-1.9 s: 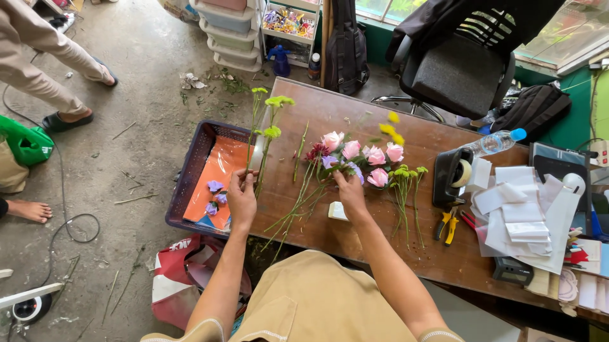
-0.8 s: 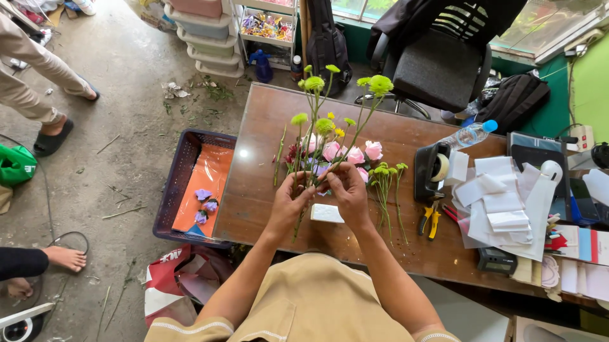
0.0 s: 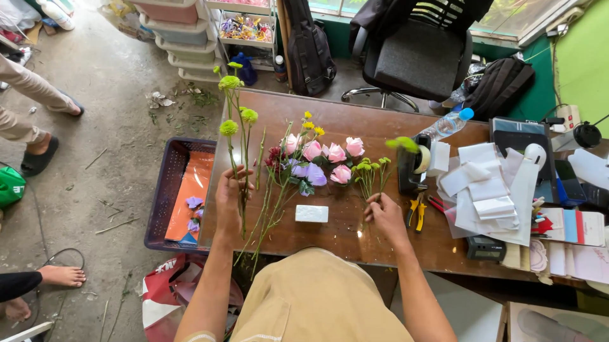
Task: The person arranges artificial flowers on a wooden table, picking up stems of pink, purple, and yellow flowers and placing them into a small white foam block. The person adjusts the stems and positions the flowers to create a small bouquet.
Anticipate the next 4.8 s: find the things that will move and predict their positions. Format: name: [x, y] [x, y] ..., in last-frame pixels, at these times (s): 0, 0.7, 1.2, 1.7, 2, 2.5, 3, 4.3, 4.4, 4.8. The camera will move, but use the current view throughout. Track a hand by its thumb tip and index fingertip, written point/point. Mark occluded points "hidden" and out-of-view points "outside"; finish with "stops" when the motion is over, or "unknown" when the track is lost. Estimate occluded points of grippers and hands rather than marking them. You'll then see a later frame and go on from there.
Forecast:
branching green pompom flower stem: [238, 152] [302, 148] [270, 134] [240, 129] [279, 133] [327, 157] [337, 145] [406, 143] [424, 150] [446, 164]
green pompom flower sprig: hidden hidden [348, 216] [407, 177] [389, 174] [395, 173] [395, 173] hidden hidden hidden
green pompom flower sprig: hidden hidden hidden hidden hidden hidden [291, 112] [294, 126] [320, 137] [376, 181]
left hand: [236, 176]/[242, 167] [301, 177]/[299, 164] [279, 154]/[278, 147] [246, 144]/[246, 137] [283, 165]/[287, 160] [315, 176]/[309, 176] [300, 166]/[302, 167] [308, 177]/[310, 169] [322, 192]/[324, 184] [362, 214]/[364, 205]
right hand: [373, 204]/[368, 204] [319, 199]/[317, 183] [312, 214]/[308, 212] [377, 195]/[376, 194] [369, 191]/[384, 177] [318, 178]/[316, 175] [333, 172]/[330, 169] [395, 161]/[392, 158] [411, 164]/[411, 161] [429, 178]/[427, 175]

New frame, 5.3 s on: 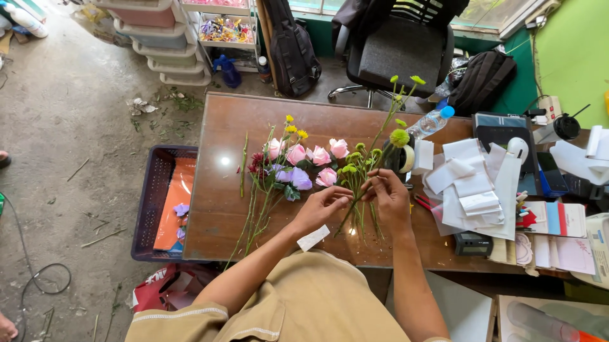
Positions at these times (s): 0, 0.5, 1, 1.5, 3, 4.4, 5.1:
branching green pompom flower stem: [381, 152] [348, 149] [329, 134] [300, 126] [378, 158] [369, 191] [346, 185]
green pompom flower sprig: hidden hidden [365, 201] [396, 186] [422, 165] [424, 156] [371, 209]
left hand: [348, 200]/[353, 192] [336, 191]/[340, 187] [324, 181]/[326, 183] [283, 168]/[287, 167] [360, 192]/[363, 194] [320, 193]/[324, 182] [340, 191]/[340, 189]
right hand: [374, 177]/[368, 175] [348, 175]/[345, 171] [338, 186]/[335, 186] [374, 191]/[369, 191] [394, 176]/[387, 170] [399, 174]/[397, 170] [350, 189]/[347, 187]

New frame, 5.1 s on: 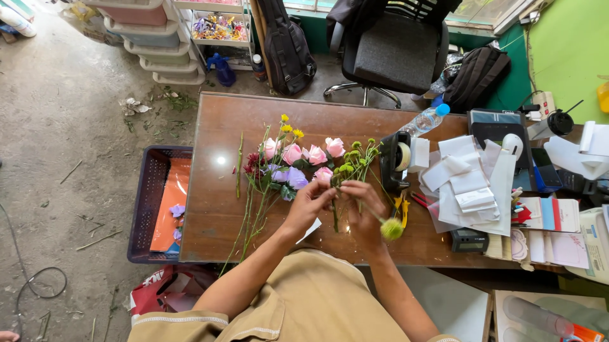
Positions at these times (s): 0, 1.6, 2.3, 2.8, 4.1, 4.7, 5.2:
branching green pompom flower stem: [341, 185] [348, 175] [348, 175] [348, 175] hidden hidden hidden
branching yellow flower stem: [265, 187] [265, 187] [226, 208] [221, 217] [287, 194] [256, 176] [187, 175]
single yellow flower sprig: hidden hidden hidden hidden hidden [346, 163] [383, 147]
right hand: [344, 190]/[342, 187] [324, 203]/[319, 196] [326, 225]/[321, 217] [325, 215]/[320, 207] [295, 169]/[294, 167] [300, 165]/[297, 163] [356, 169]/[351, 165]

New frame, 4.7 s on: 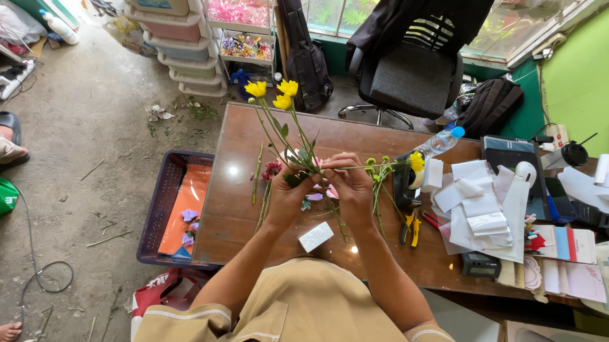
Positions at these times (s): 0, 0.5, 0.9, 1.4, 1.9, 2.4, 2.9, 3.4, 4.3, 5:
branching yellow flower stem: [303, 161] [259, 151] [279, 157] [316, 169] [320, 185] [319, 186] [321, 186] [304, 182] [218, 153] [313, 187]
white foam block: [316, 237] [316, 237] [316, 237] [316, 237] [306, 238] [301, 234] stops
single yellow flower sprig: [371, 166] [403, 158] [374, 198] [372, 194] [372, 194] [372, 194] [372, 194] [372, 194] [372, 194] hidden
single yellow flower sprig: hidden hidden hidden hidden hidden hidden hidden [377, 156] [509, 195] [377, 190]
left hand: [320, 175]/[314, 168] [272, 157]/[265, 151] [286, 168]/[288, 152] [317, 181]/[317, 172] [322, 199]/[325, 186] [327, 199]/[330, 186] [332, 200]/[336, 189] [323, 194]/[324, 178] [233, 152]/[233, 143] [322, 187]/[324, 177]
right hand: [326, 168]/[323, 165] [375, 178]/[371, 174] [369, 211]/[376, 202] [322, 182]/[322, 173] [331, 181]/[327, 180] [344, 176]/[338, 179] [347, 173]/[340, 178] [362, 172]/[354, 173] [474, 195]/[465, 193] [342, 192]/[342, 179]

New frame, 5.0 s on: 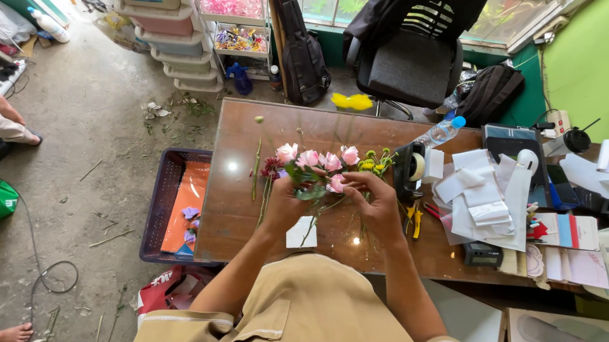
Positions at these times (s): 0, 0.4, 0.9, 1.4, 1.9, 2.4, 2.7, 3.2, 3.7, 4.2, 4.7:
branching yellow flower stem: [314, 185] [329, 179] [325, 178] [281, 147] [260, 160] [292, 169] [318, 173] [326, 177] [321, 176] [262, 154] [244, 165]
single yellow flower sprig: hidden hidden [390, 193] [369, 250] [391, 179] [377, 191] hidden hidden hidden hidden hidden
single yellow flower sprig: hidden hidden hidden hidden hidden hidden hidden hidden [358, 235] [405, 226] [396, 181]
left hand: [323, 184]/[325, 173] [328, 184]/[329, 174] [332, 176]/[340, 172] [292, 149]/[301, 150] [278, 161]/[277, 152] [312, 175]/[312, 171] [327, 188]/[328, 185] [330, 188]/[332, 189] [328, 185]/[330, 188] [273, 143]/[277, 147] [254, 169]/[252, 159]
right hand: [344, 188]/[343, 175] [337, 176]/[338, 173] [338, 181]/[337, 180] [335, 212]/[333, 211] [377, 202]/[376, 199] [353, 192]/[353, 182] [333, 181]/[331, 175] [332, 184]/[330, 181] [328, 189]/[330, 187] [343, 211]/[335, 211] [383, 203]/[380, 194]

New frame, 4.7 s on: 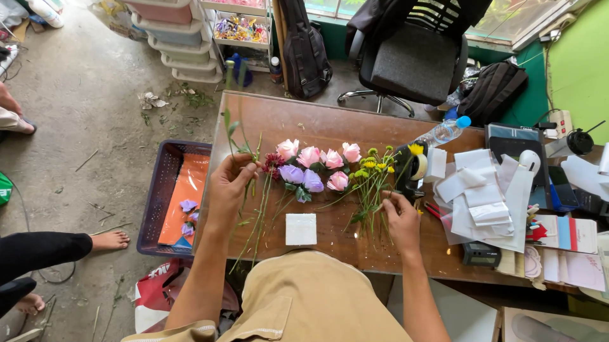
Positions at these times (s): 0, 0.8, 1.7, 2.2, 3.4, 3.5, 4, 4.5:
branching yellow flower stem: [245, 161] [323, 189] [285, 174] [300, 173] [259, 170] [254, 169] [257, 176] [288, 194]
single yellow flower sprig: [400, 181] [378, 193] stops
leafy green bud sprig: hidden hidden [354, 225] [331, 198] [370, 236] [365, 236] [366, 253] hidden
left hand: [255, 165]/[254, 155] [326, 203]/[311, 183] [265, 156]/[270, 155] [290, 162]/[294, 159] [259, 169]/[260, 167] [253, 169]/[255, 169] [258, 180]/[257, 180] [287, 197]/[288, 192]
right hand: [385, 202]/[382, 193] [330, 185]/[328, 187] [314, 210]/[316, 209] [327, 182]/[316, 169] [372, 229]/[375, 245] [374, 253]/[386, 264] [375, 260]/[367, 261] [322, 222]/[322, 208]

